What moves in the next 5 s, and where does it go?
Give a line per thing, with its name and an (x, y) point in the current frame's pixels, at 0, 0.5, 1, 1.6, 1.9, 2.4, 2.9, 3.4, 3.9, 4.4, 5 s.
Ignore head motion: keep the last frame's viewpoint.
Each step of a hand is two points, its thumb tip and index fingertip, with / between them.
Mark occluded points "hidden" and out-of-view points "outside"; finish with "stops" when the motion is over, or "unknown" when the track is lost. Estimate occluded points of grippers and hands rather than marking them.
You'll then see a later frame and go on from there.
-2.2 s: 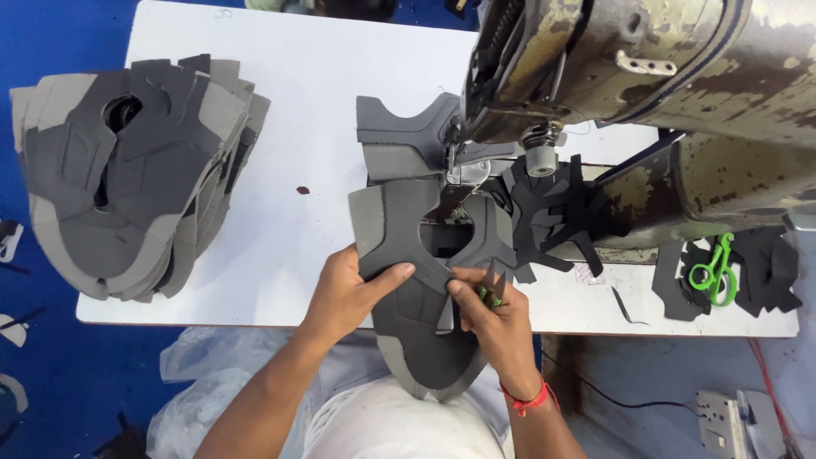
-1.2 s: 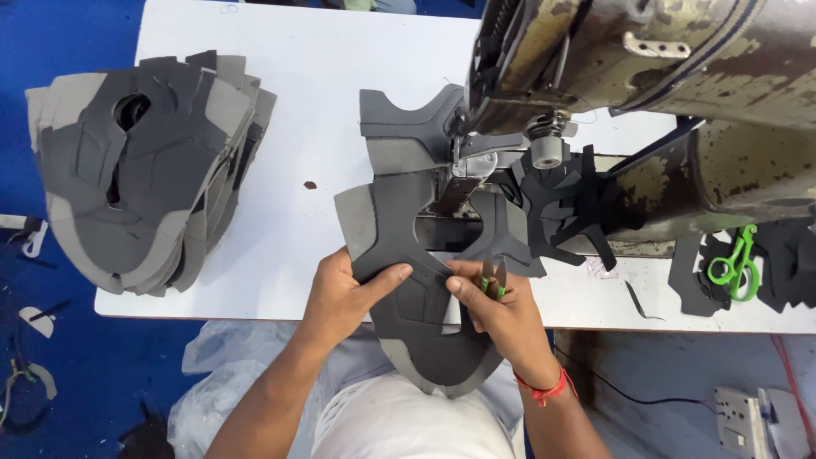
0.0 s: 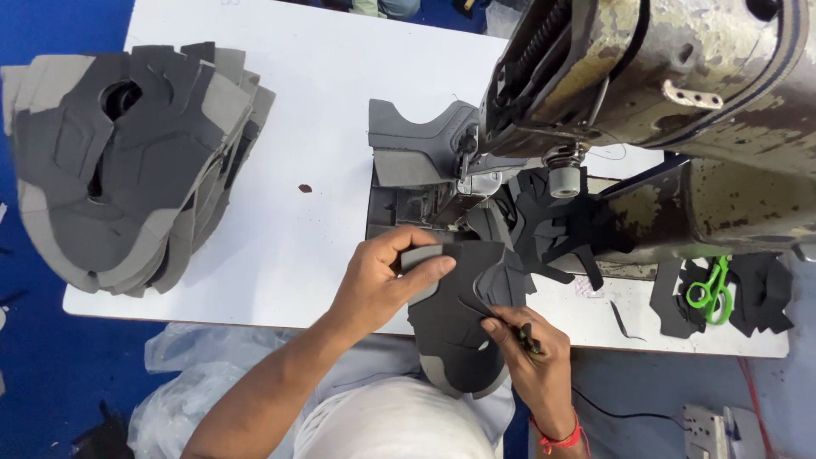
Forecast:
green-handled thread snips: (527, 339) (534, 312) (528, 294) (541, 270) (537, 251) (525, 226) (513, 226) (509, 223) (504, 224) (505, 213) (565, 293)
black and grey shoe upper: (462, 312) (461, 254) (447, 226) (464, 225) (463, 214) (451, 191) (434, 203) (416, 210) (413, 190) (419, 188) (478, 176)
left hand: (449, 265)/(441, 261) (455, 209)/(446, 213) (451, 188)/(440, 193) (450, 221)/(441, 208) (447, 199)/(446, 190) (452, 157)/(465, 136) (458, 187)/(447, 153) (461, 197)/(440, 158) (455, 191)/(442, 145) (450, 190)/(452, 134) (448, 166)/(423, 129)
right hand: (487, 323)/(492, 310) (489, 297)/(493, 284) (483, 283)/(486, 273) (496, 266)/(495, 259) (494, 246)/(492, 245) (484, 223)/(482, 229) (474, 219)/(466, 231) (471, 223)/(463, 230) (466, 215)/(456, 223) (473, 196)/(461, 215) (521, 273)/(548, 242)

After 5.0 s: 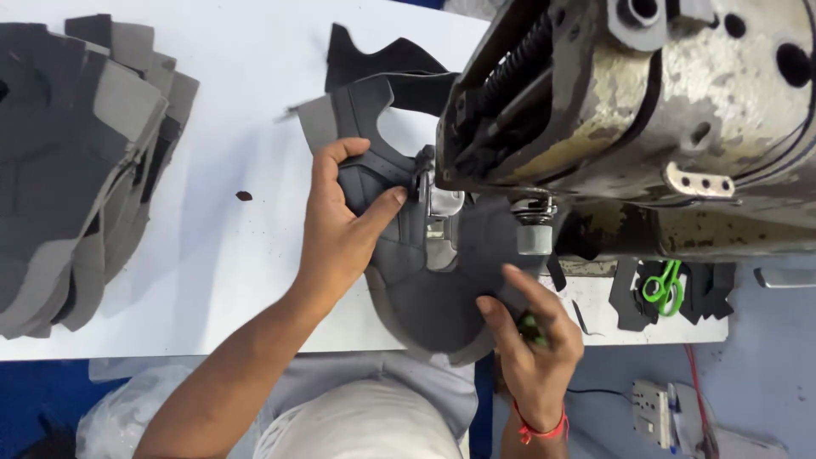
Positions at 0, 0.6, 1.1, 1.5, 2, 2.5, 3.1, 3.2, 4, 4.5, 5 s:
green-handled thread snips: (530, 328) (522, 292) (536, 274) (518, 290) (487, 318) (309, 271) (356, 386) (401, 376) (500, 263) (510, 232) hidden
black and grey shoe upper: (427, 242) (421, 222) (408, 222) (397, 232) (374, 335) (374, 335) (374, 335) (374, 335) (389, 235) (414, 216) (417, 204)
black and grey shoe upper: (389, 66) (389, 66) (377, 74) (352, 71) (200, 54) (209, 75) (275, 42) (298, 55) stops
left hand: (402, 192)/(372, 146) (403, 198)/(367, 148) (318, 56)/(314, 69) (279, 101)/(298, 113) (219, 151)/(128, 112) (239, 203)/(156, 169) (342, 168)/(313, 85) (381, 220)/(367, 159) (415, 263)/(404, 192) (429, 222)/(403, 153) (428, 253)/(393, 157)
right hand: (485, 304)/(514, 270) (473, 281)/(494, 272) (489, 263)/(507, 244) (556, 246)/(559, 222) (478, 322)/(513, 296) (274, 272)/(316, 248) (314, 418)/(346, 338) (355, 415)/(379, 317) (465, 252)/(481, 213) (476, 211)/(485, 202) (481, 210)/(482, 228)

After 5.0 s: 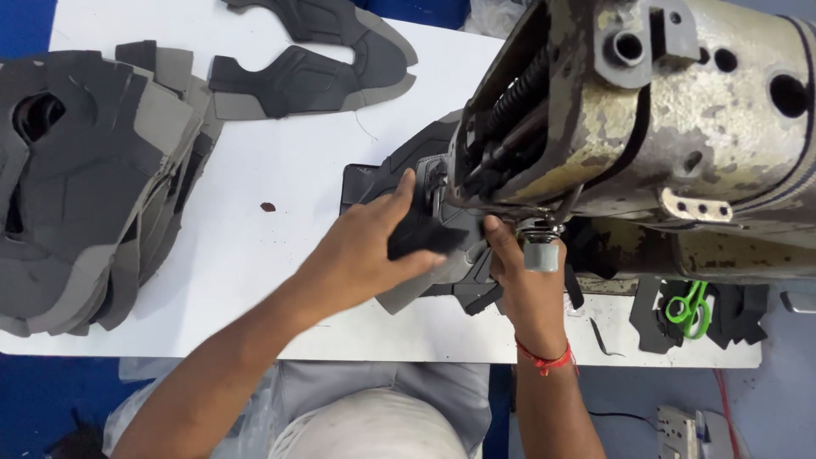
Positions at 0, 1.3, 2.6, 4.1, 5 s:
green-handled thread snips: hidden (507, 237) (515, 255) (505, 257) (511, 333)
black and grey shoe upper: (427, 214) (420, 223) (415, 202) (387, 175) (387, 175)
left hand: (438, 261)/(406, 167) (425, 229)/(418, 165) (430, 230)/(426, 184) (383, 294)/(375, 243) (385, 305)/(399, 295)
right hand: (491, 219)/(492, 237) (465, 241)/(480, 229) (474, 244)/(488, 212) (503, 264)/(515, 260) (477, 329)/(463, 312)

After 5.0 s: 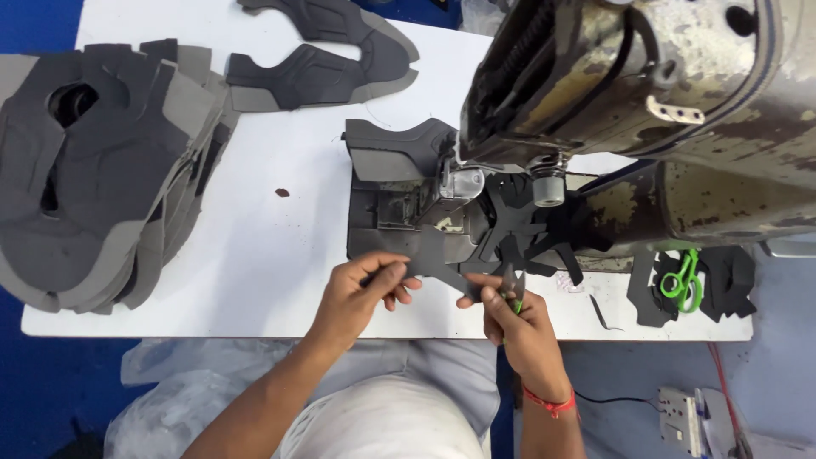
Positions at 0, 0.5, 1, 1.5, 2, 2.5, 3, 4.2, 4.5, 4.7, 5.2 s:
green-handled thread snips: (514, 293) (469, 306) (441, 306) (471, 338) (418, 364) (494, 348) (628, 363) (500, 298) (478, 293) stops
black and grey shoe upper: (79, 172) (79, 172) (79, 172) (95, 164) (16, 189) (411, 301) (426, 292) (417, 291) stops
black Y-shaped overlay piece: (431, 259) (413, 314) (384, 282) (403, 322) (361, 350) (458, 323) (572, 292) (402, 242) stops
left hand: (398, 269)/(409, 264) (405, 330)/(406, 313) (376, 304)/(394, 296) (58, 183)/outside outside (316, 345)/(319, 300) (410, 285)/(406, 249) (390, 270)/(388, 271) (387, 266)/(388, 259) (387, 264)/(383, 264) (390, 267)/(383, 271)
right hand: (482, 292)/(468, 279) (431, 314)/(435, 279) (403, 306)/(399, 301) (443, 336)/(441, 331) (387, 364)/(383, 358) (462, 347)/(477, 312) (589, 330)/(595, 315) (477, 284)/(467, 269) (449, 293)/(440, 276) stops

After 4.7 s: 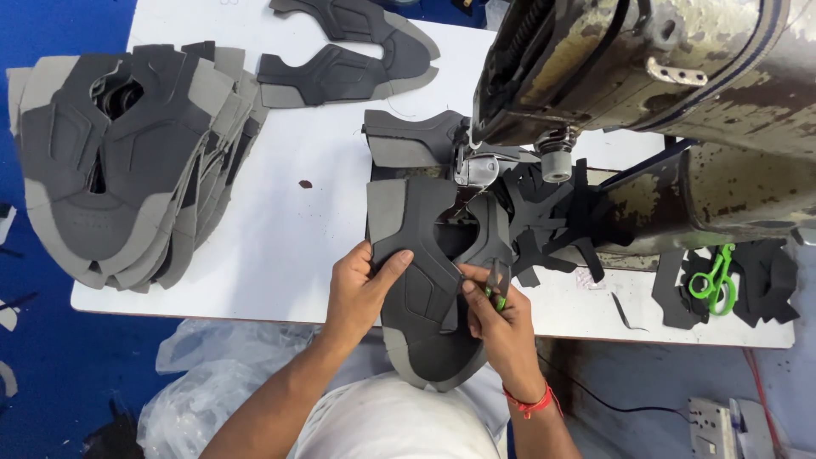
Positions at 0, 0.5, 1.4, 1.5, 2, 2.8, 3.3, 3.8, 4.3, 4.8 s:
black and grey shoe upper: (436, 286) (434, 285) (436, 287) (437, 287) (438, 284) (438, 284) (437, 285) (438, 289) (439, 289) (455, 300)
black Y-shaped overlay piece: (418, 237) (419, 237) (425, 243) (426, 243) (416, 239) (414, 240) (416, 241) (418, 245) (418, 248) (437, 263)
left hand: (408, 255)/(404, 257) (410, 258)/(403, 263) (414, 259)/(415, 254) (422, 263)/(420, 253) (416, 256)/(414, 253) (413, 258)/(409, 259) (412, 261)/(409, 265) (418, 267)/(416, 264) (416, 272)/(415, 265) (435, 284)/(434, 279)
right hand: (468, 284)/(458, 270) (467, 282)/(456, 269) (456, 288)/(456, 274) (456, 290)/(458, 273) (476, 282)/(463, 273) (470, 282)/(455, 275) (452, 289)/(451, 276) (452, 291)/(450, 276) (456, 295)/(451, 280) (474, 303)/(472, 294)

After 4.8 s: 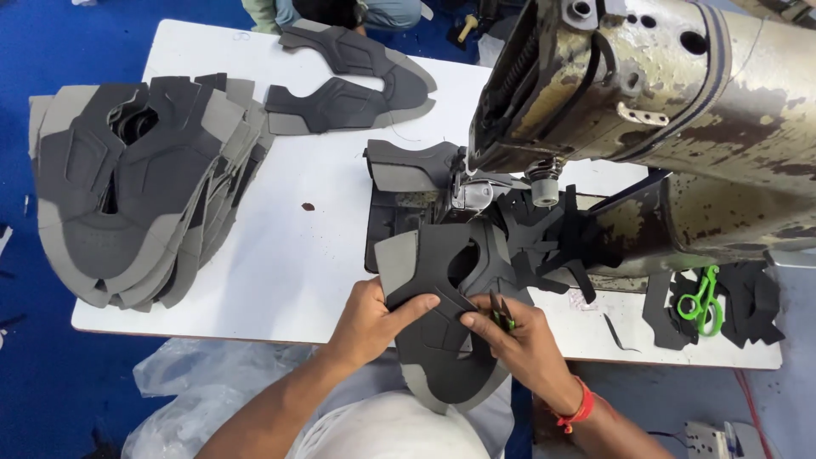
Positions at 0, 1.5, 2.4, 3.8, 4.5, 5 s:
green-handled thread snips: (502, 315) (515, 354) (513, 341) (524, 277) (516, 226) (499, 223)
black and grey shoe upper: (450, 316) (459, 323) (456, 313) (457, 273) (446, 242) (414, 230)
black Y-shaped overlay piece: (432, 280) (452, 294) (455, 279) (460, 234) (461, 201) (456, 180)
left hand: (431, 301)/(430, 296) (441, 290)/(441, 265) (445, 263)/(441, 253) (441, 233)/(420, 218) (442, 183)/(432, 156) (454, 165)/(453, 124)
right hand: (469, 320)/(466, 311) (475, 336)/(481, 321) (475, 330)/(479, 318) (483, 271)/(483, 267) (478, 226)/(481, 230) (462, 217)/(457, 236)

